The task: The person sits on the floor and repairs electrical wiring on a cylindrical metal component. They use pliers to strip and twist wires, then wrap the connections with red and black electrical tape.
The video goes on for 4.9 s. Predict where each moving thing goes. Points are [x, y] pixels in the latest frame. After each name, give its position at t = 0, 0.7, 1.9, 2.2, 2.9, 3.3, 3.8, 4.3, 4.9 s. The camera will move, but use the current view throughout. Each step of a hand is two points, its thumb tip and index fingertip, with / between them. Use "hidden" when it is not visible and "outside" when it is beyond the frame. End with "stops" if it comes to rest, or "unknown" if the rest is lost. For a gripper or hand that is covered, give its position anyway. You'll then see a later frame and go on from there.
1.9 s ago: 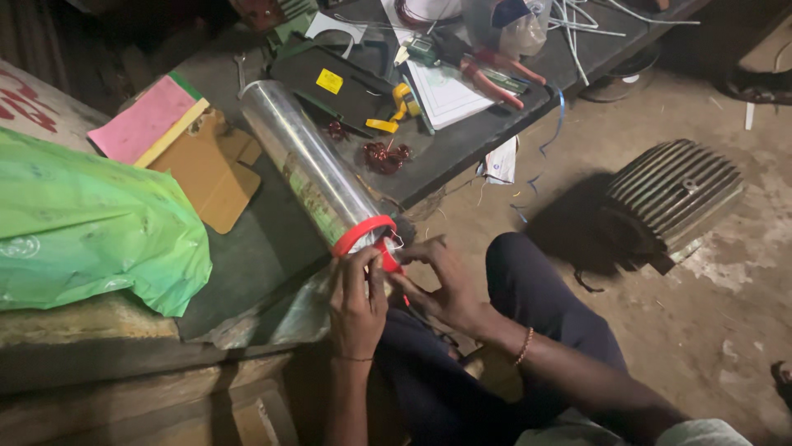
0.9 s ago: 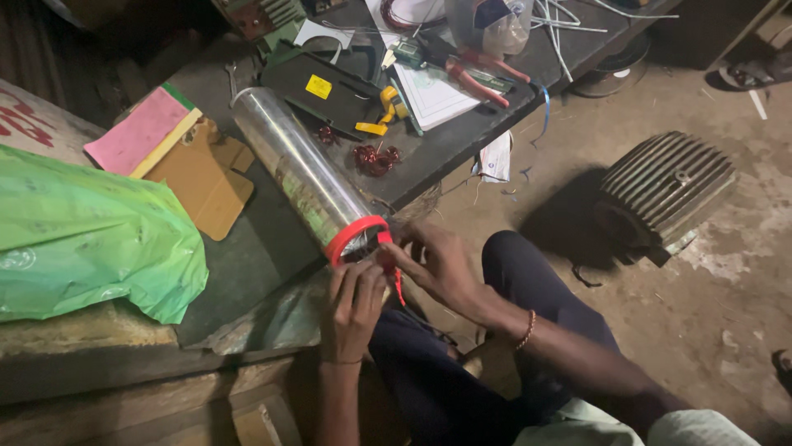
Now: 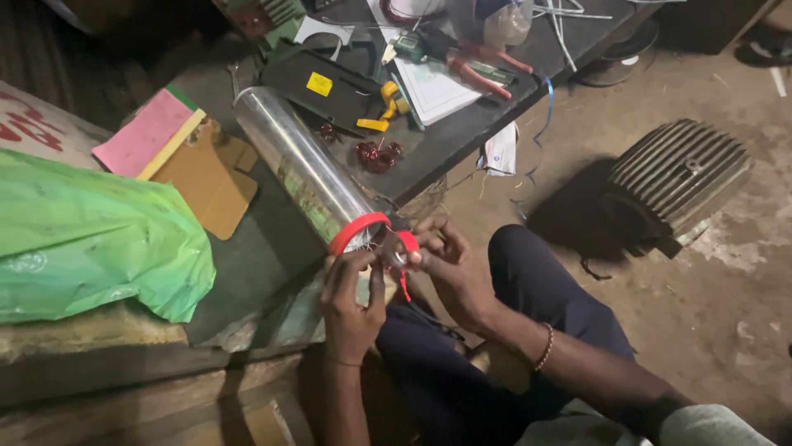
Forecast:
red electrical tape roll: [403, 247] hidden [406, 263] [393, 241] [390, 260] [384, 236] [403, 268] hidden hidden
red and white lead wires: [396, 268] [397, 265] [385, 257] [388, 264] [381, 248] [391, 262] [390, 253] [400, 258] [396, 247]
left hand: [377, 268]/[374, 260] [375, 261]/[381, 246] [369, 265]/[367, 257] [381, 272]/[369, 264] [372, 256]/[370, 247] [376, 260]/[374, 254] [386, 260]/[383, 255] [395, 253]/[392, 262] [392, 253]/[389, 249]
right hand: [416, 259]/[420, 233] [386, 235]/[390, 220] [415, 273]/[425, 253] [400, 257]/[401, 229] [396, 285]/[404, 247] [392, 243]/[394, 221] [406, 252]/[392, 253] [404, 272]/[402, 259] [453, 271]/[447, 280]

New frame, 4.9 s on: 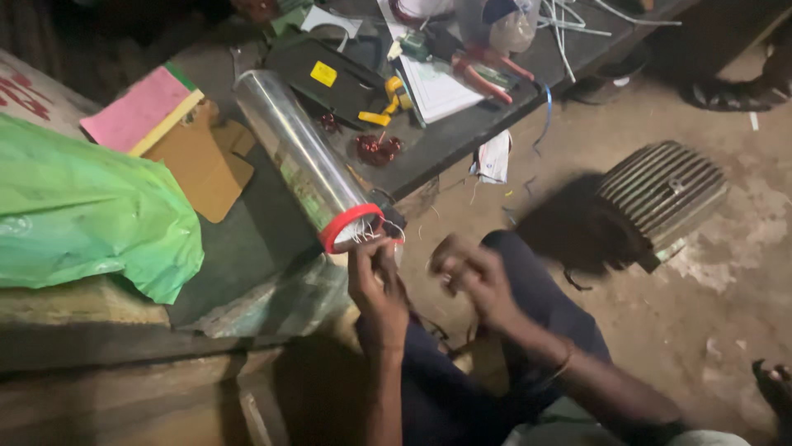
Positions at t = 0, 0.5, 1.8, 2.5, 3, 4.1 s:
black tape roll with yellow strip: [395, 94] [395, 94] [450, 301] [459, 345] [480, 324] [446, 298]
left hand: [389, 245]/[386, 241] [392, 250]/[388, 243] [449, 322]/[434, 301] [421, 342]/[422, 344] [430, 325]/[429, 320] [433, 308]/[450, 299]
right hand: [447, 266]/[440, 276] [429, 132]/[421, 97] [466, 312]/[459, 296] [483, 356]/[484, 337] [506, 339]/[508, 310] [483, 321]/[491, 303]

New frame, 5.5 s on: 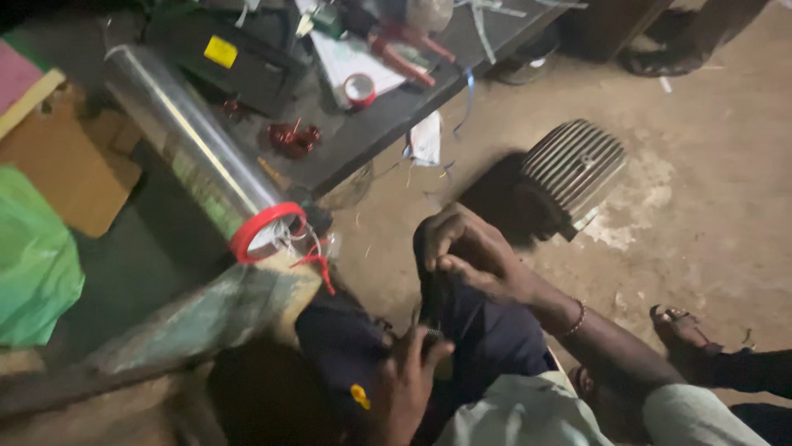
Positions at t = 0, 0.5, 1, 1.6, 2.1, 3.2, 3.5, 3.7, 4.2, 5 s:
black tape roll with yellow strip: [429, 344] [388, 336] [381, 357] [395, 370] [181, 375] [130, 250] stops
strip of black tape: hidden hidden hidden hidden hidden [342, 259] [353, 222] [368, 228] [314, 243] [311, 243]
red and white lead wires: [314, 258] [314, 258] [314, 258] [314, 258] [314, 258] [315, 253] [311, 230] [315, 234] stops
left hand: [441, 352]/[422, 332] [399, 338]/[381, 323] [402, 360]/[382, 334] [410, 370]/[398, 354] [170, 349]/[187, 346] [298, 264]/[298, 247] [296, 249]/[294, 230] [300, 253]/[294, 239] [296, 249]/[295, 240] [303, 247]/[303, 240]
right hand: [446, 262]/[442, 256] [455, 300]/[444, 268] [420, 362]/[400, 343] [427, 393]/[395, 376] [654, 415]/[607, 412] [333, 233]/[325, 239] [354, 181]/[345, 188] [359, 196]/[348, 202] [317, 237]/[316, 231] [324, 247]/[320, 238]

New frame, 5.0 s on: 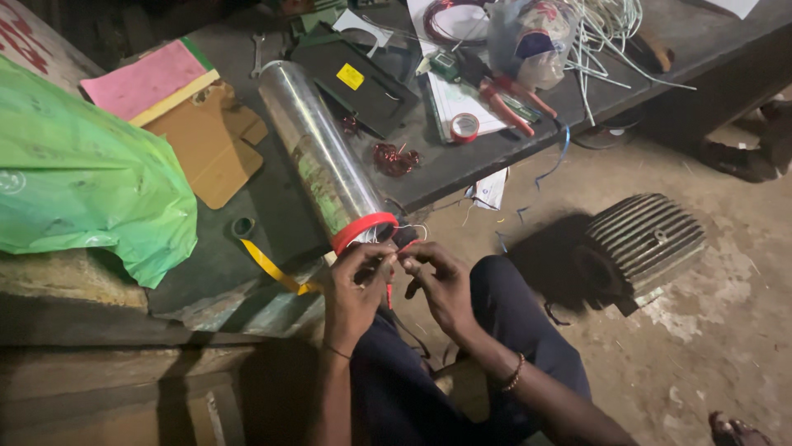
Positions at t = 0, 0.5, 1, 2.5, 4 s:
left hand: [391, 260]/[392, 253] [390, 258]/[384, 241] [389, 261]/[387, 249] [377, 263]/[381, 247] [373, 263]/[377, 252]
right hand: [407, 264]/[403, 256] [403, 258]/[401, 257] [402, 263]/[398, 258] [398, 240]/[396, 246] [389, 273]/[392, 237]

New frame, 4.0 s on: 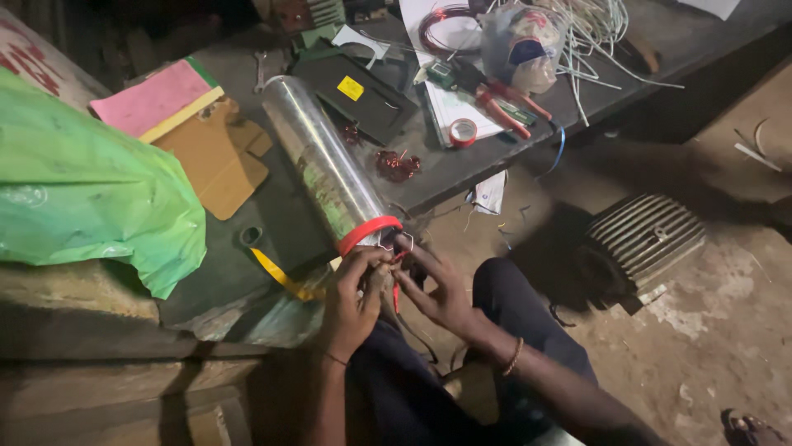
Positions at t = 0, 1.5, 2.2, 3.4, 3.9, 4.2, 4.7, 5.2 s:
strip of black tape: [395, 261] [399, 249] [400, 287] [400, 253] [403, 255] [396, 254] [386, 259] hidden
red and white lead wires: [396, 259] [395, 266] [400, 267] [395, 261] [396, 266] [393, 265] [393, 273] [398, 282]
left hand: [382, 267]/[385, 256] [387, 269]/[389, 255] [387, 282]/[399, 271] [402, 284]/[401, 268] [391, 270]/[386, 263] [387, 263]/[381, 256] [392, 278]/[384, 270] [382, 281]/[381, 272]
right hand: [397, 276]/[399, 241] [401, 240]/[402, 231] [421, 299]/[420, 269] [415, 249]/[408, 235] [408, 280]/[400, 258] [401, 271]/[397, 256] [403, 270]/[397, 252] [389, 261]/[385, 240]

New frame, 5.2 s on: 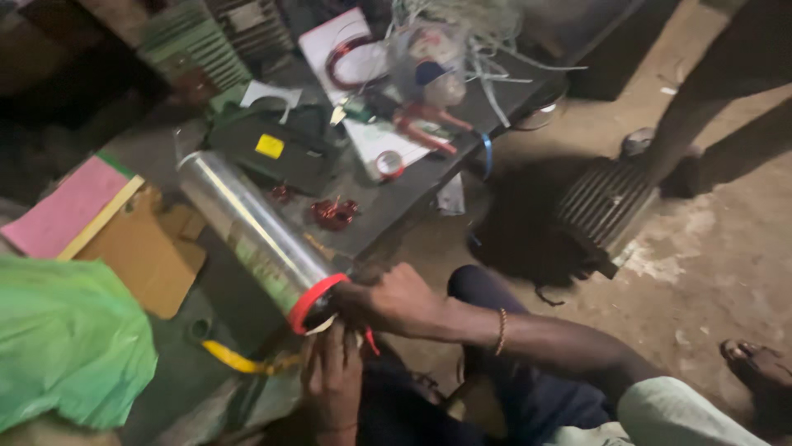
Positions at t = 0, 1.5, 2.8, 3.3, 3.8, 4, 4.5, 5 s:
strip of black tape: hidden [367, 330] [344, 306] [351, 298] [369, 311] hidden hidden hidden
red and white lead wires: [366, 332] [366, 316] [359, 321] [359, 319] [365, 309] [371, 319] [365, 324] [363, 329]
left hand: [350, 335]/[346, 326] [353, 327]/[350, 317] [349, 324]/[345, 307] [357, 334]/[355, 319] [368, 334]/[362, 325] [369, 334]/[367, 323] [354, 334]/[357, 323] [342, 342]/[343, 332]
right hand: [351, 314]/[341, 295] [383, 339]/[381, 336] [351, 308]/[342, 295] [356, 287]/[352, 295] [394, 295]/[380, 301] [387, 326]/[375, 297] [377, 340]/[371, 321] [377, 355]/[379, 346]

